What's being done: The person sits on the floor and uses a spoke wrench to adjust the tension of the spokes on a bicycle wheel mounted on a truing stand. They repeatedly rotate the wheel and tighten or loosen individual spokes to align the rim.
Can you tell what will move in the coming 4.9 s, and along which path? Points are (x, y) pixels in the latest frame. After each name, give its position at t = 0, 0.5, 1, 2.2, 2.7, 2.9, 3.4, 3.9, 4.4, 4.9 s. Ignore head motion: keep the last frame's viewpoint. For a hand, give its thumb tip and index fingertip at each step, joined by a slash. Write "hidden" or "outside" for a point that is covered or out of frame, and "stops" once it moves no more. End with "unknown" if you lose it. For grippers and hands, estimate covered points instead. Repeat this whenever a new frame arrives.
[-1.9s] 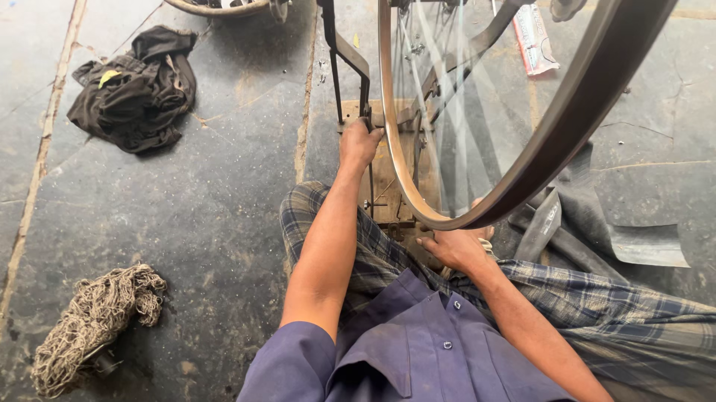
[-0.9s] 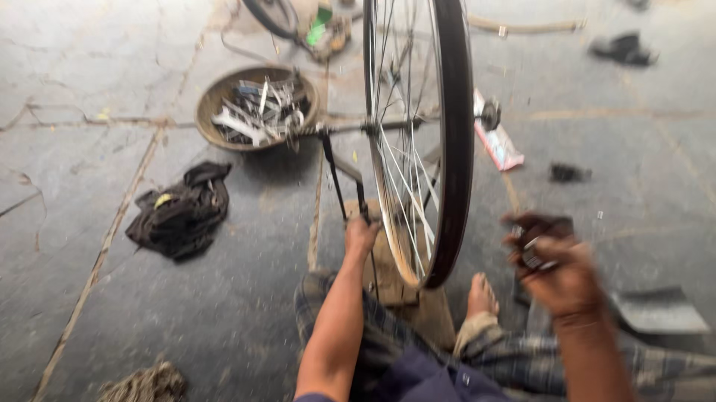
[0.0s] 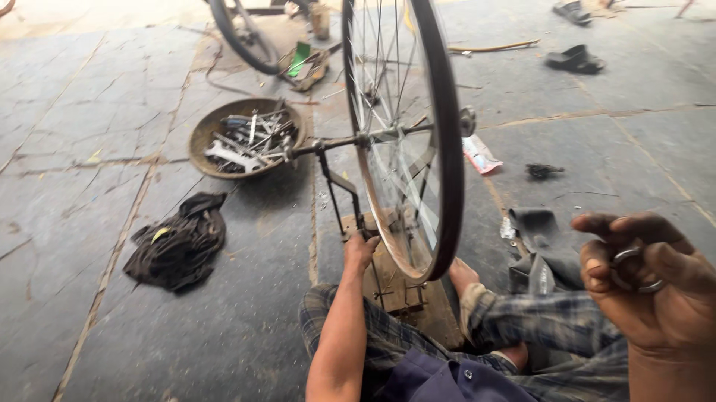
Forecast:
spoked bicycle wheel: (401, 134) (401, 134) (401, 134) (411, 122) (364, 169) (419, 137) (346, 168) (413, 137) (386, 143) (395, 140)
left hand: (378, 239)/(370, 239) (377, 239)/(367, 240) (374, 249)/(359, 242) (427, 285)/(388, 240) (422, 283)/(390, 244) (444, 299)/(404, 248) (405, 281)/(375, 249) (433, 270)/(397, 229) (446, 276)/(425, 240) (432, 274)/(411, 255)
right hand: (658, 252)/(621, 231) (628, 256)/(652, 242) (550, 330)/(565, 332) (382, 234)/(396, 231) (385, 229)/(398, 231) stops

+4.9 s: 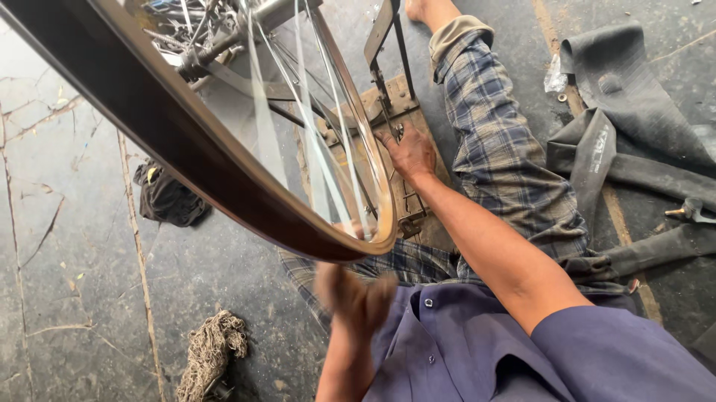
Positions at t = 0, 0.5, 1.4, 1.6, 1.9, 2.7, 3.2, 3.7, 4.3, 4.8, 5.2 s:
spoked bicycle wheel: (246, 106) (247, 120) (244, 116) (245, 116) (241, 117) (252, 115) (252, 118) (258, 115) (254, 117) (250, 119) (256, 130)
left hand: (387, 263)/(362, 233) (388, 214)/(369, 188) (389, 210)/(385, 193) (384, 209)/(359, 185) (385, 209)/(372, 192) (384, 239)/(377, 225) (395, 234)/(382, 223) (380, 250)/(367, 239) (391, 219)/(384, 207) (393, 221)/(386, 212) (378, 263)/(359, 245)

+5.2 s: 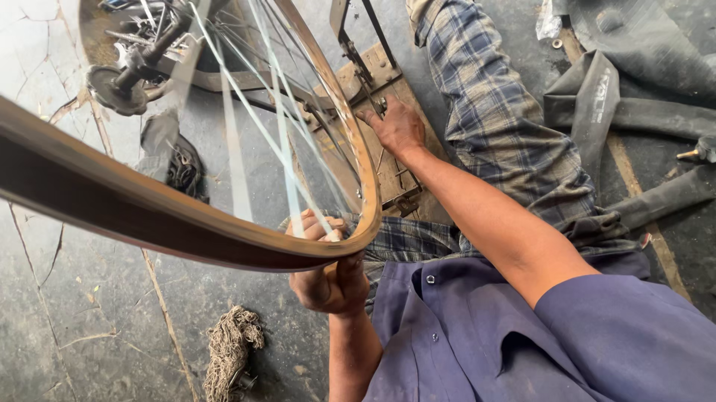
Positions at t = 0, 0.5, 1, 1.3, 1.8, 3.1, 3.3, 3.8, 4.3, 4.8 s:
spoked bicycle wheel: (213, 123) (218, 119) (258, 63) (282, 12) (318, 22) (300, 24) (290, 31) (277, 51) (309, 10) (303, 19)
ring-shaped metal spoke wrench: hidden hidden hidden hidden (379, 142) (317, 168) (321, 162) (308, 134) (320, 153) (308, 172)
left hand: (358, 250)/(337, 233) (289, 251)/(280, 191) (355, 142)/(346, 128) (325, 139)/(322, 118) (310, 134)/(329, 121) (311, 124)/(322, 114) (305, 129)/(312, 116) (292, 137)/(304, 123) (303, 122)/(308, 109) (304, 132)/(311, 112)
right hand: (359, 113)/(387, 100) (364, 115)/(390, 110) (363, 112)/(387, 106) (399, 105)/(393, 107) (373, 142)/(370, 130) (310, 178)/(317, 156) (318, 172)/(320, 156) (308, 131)/(298, 123) (311, 152)/(315, 135) (299, 177)/(307, 158)

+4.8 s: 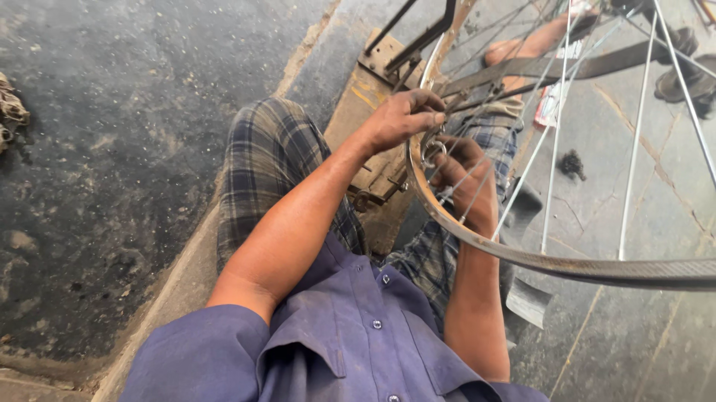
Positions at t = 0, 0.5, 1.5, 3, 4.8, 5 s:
spoked bicycle wheel: (571, 128) (588, 99) (678, 39) (676, 14) (573, 122) (572, 104)
left hand: (440, 119)/(442, 108) (441, 123)/(443, 113) (442, 135)/(438, 122) (472, 155)/(458, 147) outside (431, 67)/(442, 14)
right hand: (437, 152)/(439, 142) (430, 164)/(435, 147) (434, 168)/(423, 154) (446, 175)/(444, 161) (441, 196)/(433, 195) (432, 189)/(422, 192)

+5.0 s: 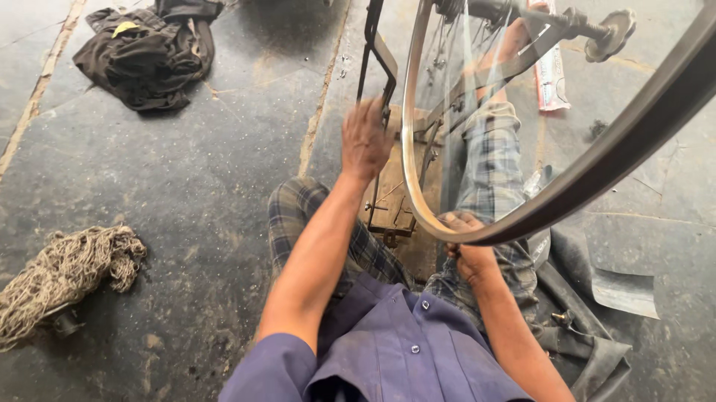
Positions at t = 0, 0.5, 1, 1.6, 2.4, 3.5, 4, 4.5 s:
spoked bicycle wheel: (531, 95) (528, 114) (529, 122) (523, 118) stops
left hand: (396, 126)/(381, 91) (397, 148)/(381, 135) (396, 143)/(384, 141) stops
right hand: (447, 215)/(441, 221) (433, 220)/(427, 224) (428, 223)/(424, 227) (435, 216)/(431, 215) (409, 241)/(415, 228) (428, 225)/(430, 208) (421, 226)/(425, 209) (418, 228)/(424, 211)

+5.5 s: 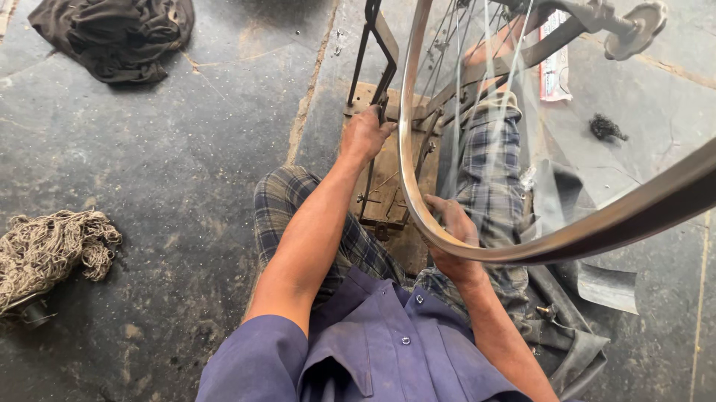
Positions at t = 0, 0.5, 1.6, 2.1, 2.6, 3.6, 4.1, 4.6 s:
spoked bicycle wheel: (537, 112) (543, 110) (543, 35) (516, 24) (552, 24) (560, 30) (558, 26) (544, 16)
right hand: (422, 220)/(429, 198) (418, 223)/(428, 201) (428, 235)/(439, 209) (423, 240)/(433, 211) (457, 271)/(463, 231) (430, 236)/(433, 215) (425, 226)/(424, 206) (444, 209)/(439, 209)

